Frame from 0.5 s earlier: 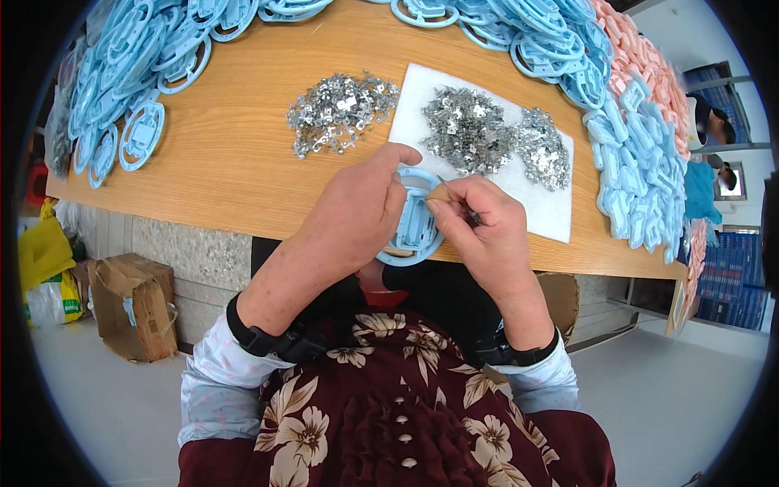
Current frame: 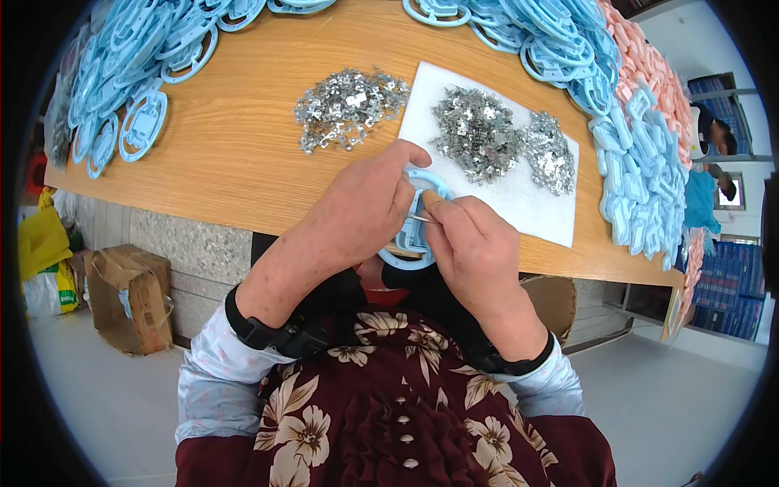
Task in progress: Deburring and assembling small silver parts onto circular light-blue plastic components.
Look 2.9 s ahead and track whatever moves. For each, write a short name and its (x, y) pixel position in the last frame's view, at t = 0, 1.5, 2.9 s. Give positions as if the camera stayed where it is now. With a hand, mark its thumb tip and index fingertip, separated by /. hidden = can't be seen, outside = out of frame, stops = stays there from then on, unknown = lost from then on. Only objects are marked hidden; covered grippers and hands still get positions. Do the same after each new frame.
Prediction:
circular light-blue plastic component: (413, 220) (413, 222) (392, 214)
thin metal pick tool: (425, 220) (431, 209) (478, 205)
left hand: (400, 176)/(413, 164) (414, 213)/(417, 167) (394, 182)/(431, 185)
right hand: (433, 222)/(433, 203) (462, 233)/(447, 209) (466, 218)/(470, 210)

